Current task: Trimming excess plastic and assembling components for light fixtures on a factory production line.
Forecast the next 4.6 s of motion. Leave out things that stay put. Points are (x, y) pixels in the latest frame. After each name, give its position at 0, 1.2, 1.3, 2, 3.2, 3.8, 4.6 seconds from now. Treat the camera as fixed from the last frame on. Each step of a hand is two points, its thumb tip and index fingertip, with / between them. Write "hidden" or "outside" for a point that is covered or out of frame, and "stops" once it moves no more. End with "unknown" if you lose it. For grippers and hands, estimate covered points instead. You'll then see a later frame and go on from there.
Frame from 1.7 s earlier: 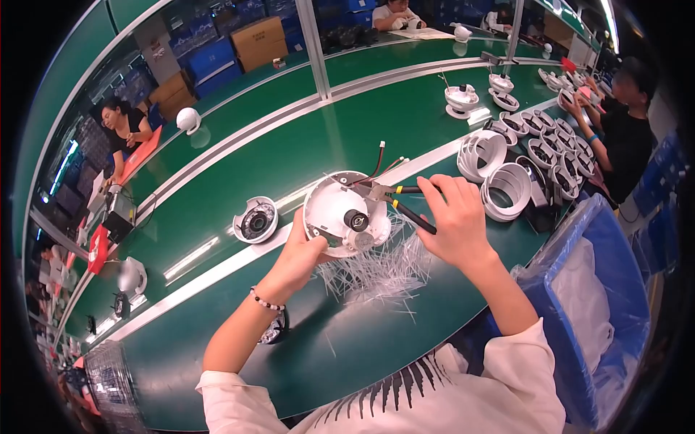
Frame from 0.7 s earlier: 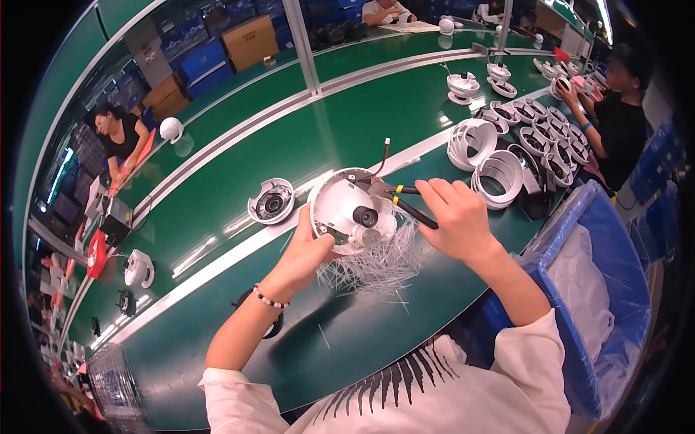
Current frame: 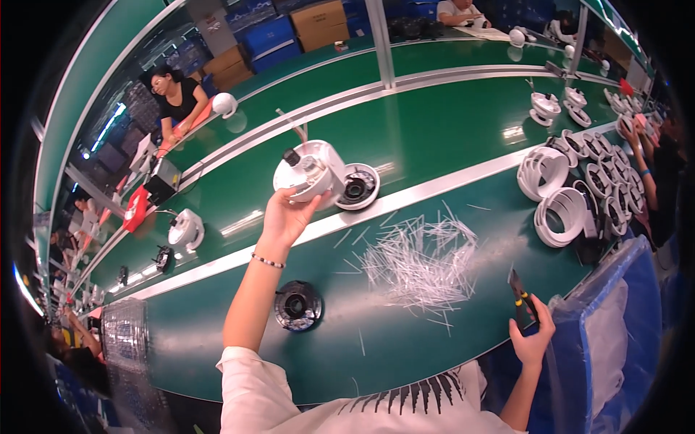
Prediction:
black and yellow cutting pliers: (525, 301) (508, 281) stops
white dome housing with wires: (309, 174) (291, 177) stops
black disc with circuit board: (298, 306) (304, 307) (304, 308) (291, 286) (334, 319) (326, 325) (307, 315)
white plastic ring: (560, 216) (566, 222) (565, 219) (366, 340) (317, 328) (302, 328) (302, 316)
left hand: (293, 188)/(309, 179) (295, 300)/(288, 271) (298, 300)/(292, 272) (280, 296)/(273, 285) (324, 317)/(345, 301) (306, 302)/(339, 296) (290, 318)/(334, 292)
right hand: (516, 322)/(533, 296) (580, 197)/(582, 190) (583, 198)/(585, 193) (406, 327)/(403, 318) (349, 355)/(357, 280) (343, 362)/(340, 289) (328, 353)/(347, 285)

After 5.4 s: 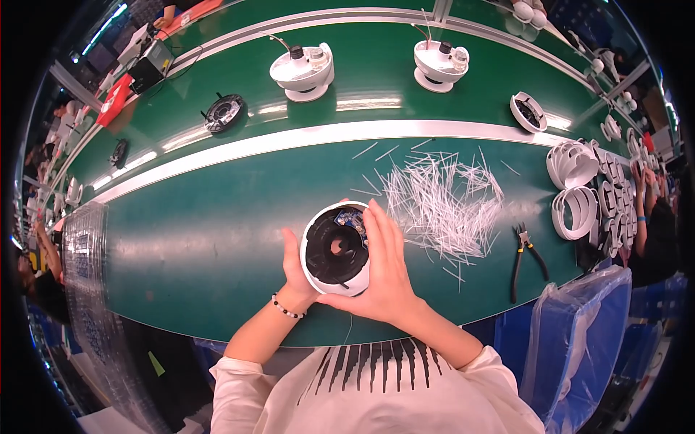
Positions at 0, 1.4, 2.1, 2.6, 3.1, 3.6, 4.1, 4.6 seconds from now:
black and yellow cutting pliers: (526, 251) (526, 251) (521, 256) (541, 210) (528, 156) (532, 181) (459, 299) (518, 255)
white dome housing with wires: (303, 72) (303, 72) (363, 72) (404, 84) (454, 145) (475, 137) (468, 72) (524, 74)
black disc with circuit board: (338, 246) (500, 122) (567, 92) stops
white plastic ring: (340, 250) (499, 126) (567, 93) stops
left hand: (281, 222)/(345, 208) (390, 105)/(405, 113) (377, 74)/(381, 76) (399, 122)/(403, 79) (430, 198)/(437, 131) (422, 179)/(413, 104) (428, 81)/(437, 82) (413, 71)/(396, 66)
right hand: (328, 293)/(371, 211) (508, 252)/(538, 230) (524, 282)/(536, 257) (538, 238)/(563, 200) (535, 193)/(567, 150) (531, 207)/(555, 180) (461, 312)/(485, 289) (509, 273)/(532, 261)

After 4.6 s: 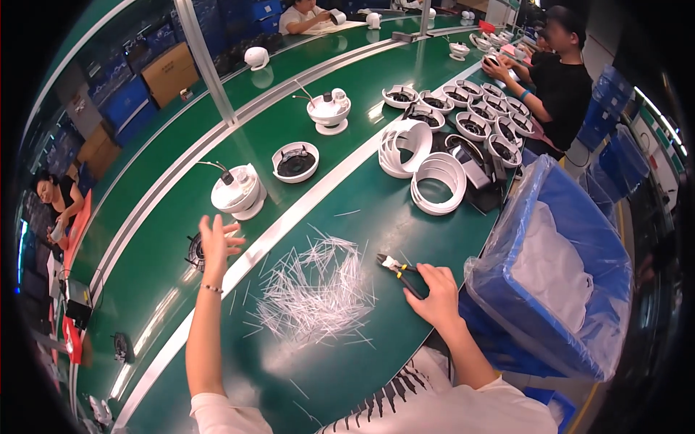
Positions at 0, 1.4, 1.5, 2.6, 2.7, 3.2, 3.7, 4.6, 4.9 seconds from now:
black disc with circuit board: (198, 252) (230, 274) (229, 284) (220, 309) (222, 312) (229, 318) (226, 321) (209, 351) (204, 352)
white plastic ring: (439, 183) (304, 386) (308, 389) (270, 409) (234, 345) (230, 321) (229, 320) (205, 353) (202, 355)
left hand: (215, 215)/(208, 214) (210, 286)/(209, 287) (208, 297)/(207, 298) (210, 319)/(210, 317) (213, 321)/(213, 319) (229, 323)/(229, 321) (232, 323)/(232, 321) (218, 322)/(243, 303) (207, 324)/(247, 302)
right hand: (410, 292)/(421, 266) (322, 357)/(315, 350) (325, 362)/(319, 356) (327, 424)/(261, 364) (285, 375)/(266, 289) (266, 323)/(274, 268) (272, 325)/(275, 266) (261, 372)/(251, 292) (261, 372)/(244, 302)

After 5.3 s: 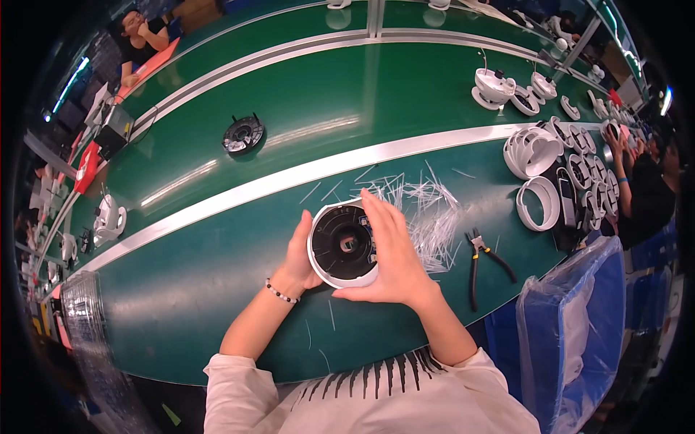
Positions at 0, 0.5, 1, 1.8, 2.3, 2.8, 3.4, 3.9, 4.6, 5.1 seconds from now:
black disc with circuit board: (345, 243) (375, 224) (433, 119) (486, 102) stops
white plastic ring: (346, 244) (375, 224) (434, 121) (486, 103) stops
black disc with circuit board: (243, 136) (243, 136) (243, 136) (309, 116) (319, 154) (327, 165) (386, 201) (414, 245) (425, 246) (414, 248)
white plastic ring: (538, 204) (538, 204) (542, 206) (536, 252) (419, 311) (409, 313) (450, 249) (421, 243) (435, 252) (423, 251)
left hand: (302, 207)/(354, 210) (316, 206)/(347, 194) (329, 107)/(344, 108) (291, 112)/(275, 104) (294, 167)/(288, 154) (312, 180)/(303, 161) (359, 218)/(346, 184) (341, 206)/(385, 207) (324, 201)/(384, 195) (340, 224)/(375, 212)
right hand: (342, 289)/(370, 197) (343, 272)/(393, 197) (524, 224)/(536, 212) (497, 271)/(512, 280) (375, 331)/(395, 331) (401, 345)/(414, 276) (428, 285)/(464, 213) (372, 281)/(430, 206) (363, 288)/(430, 212) (353, 281)/(422, 210)

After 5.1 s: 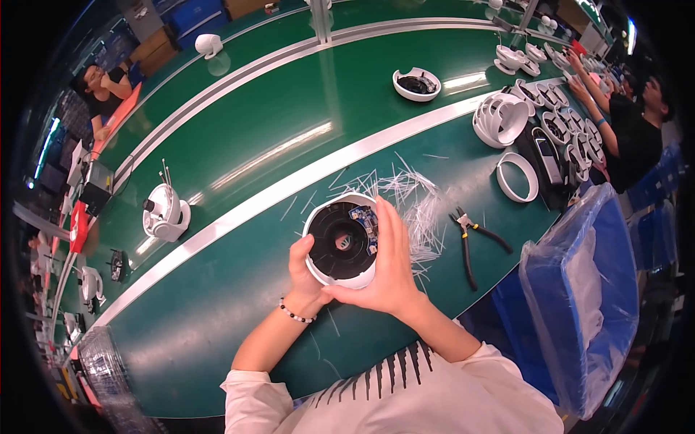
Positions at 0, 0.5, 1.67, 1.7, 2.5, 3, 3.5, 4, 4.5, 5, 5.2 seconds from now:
black and yellow cutting pliers: (470, 231) (470, 231) hidden hidden (422, 119) (251, 116) (269, 118) (287, 109) (411, 258) (380, 317) (368, 324)
black disc with circuit board: (342, 241) (309, 194) (197, 186) stops
white plastic ring: (344, 242) (312, 191) (204, 182) stops
black disc with circuit board: (117, 264) (117, 264) (117, 264) (117, 264) (117, 264) (117, 264) (117, 264) (117, 264) (117, 264) (162, 220) (173, 210)
left hand: (306, 232)/(340, 213) (295, 180)/(316, 171) (266, 216)/(252, 204) (269, 215)/(256, 203) (263, 225)/(250, 212) (270, 223)/(255, 209) (274, 224)/(256, 209) (275, 225)/(256, 209) (238, 212)/(228, 199) (170, 202)/(159, 214) (160, 208)/(156, 209)
right hand: (331, 285)/(381, 202) (359, 327)/(371, 261) (471, 260)/(490, 212) (474, 261)/(490, 213) (445, 145)/(431, 101) (284, 109)/(275, 98) (297, 112)/(290, 98) (316, 109)/(310, 98) (424, 272)/(416, 242) (394, 326)/(386, 297) (377, 338)/(361, 308)

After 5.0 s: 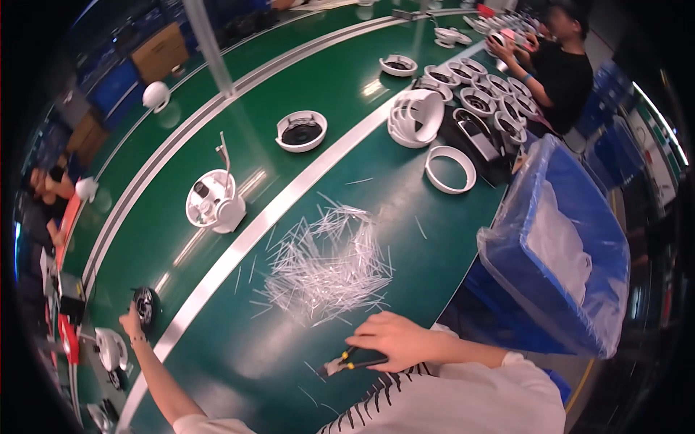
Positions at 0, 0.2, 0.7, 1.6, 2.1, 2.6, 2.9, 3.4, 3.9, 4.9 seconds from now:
black and yellow cutting pliers: (351, 360) (344, 368) (332, 371) stops
black disc with circuit board: (146, 307) (153, 294) (147, 298) (214, 286) (235, 283) (268, 315) (268, 318) (275, 319) (279, 321) (244, 203)
white plastic ring: (450, 169) (450, 169) (462, 169) (308, 361) (296, 292) (279, 306) (278, 314) (279, 319) (281, 321) (244, 203)
left hand: (147, 289)/(141, 302) (140, 296)/(137, 297) (133, 314)/(129, 309) (207, 306)/(193, 296) (238, 307)/(216, 291) (223, 303)/(263, 282) (230, 306)/(261, 287) (225, 306)/(266, 285) (236, 325)/(267, 295) (191, 221)/(199, 222)
right hand: (377, 358)/(360, 335) (366, 372)/(340, 351) (460, 199)/(463, 182) (325, 394)/(295, 372) (294, 350)/(295, 250) (283, 349)/(274, 252) (285, 360)/(258, 269) (286, 361)/(249, 286) (290, 361)/(252, 289) (391, 372)/(365, 338)

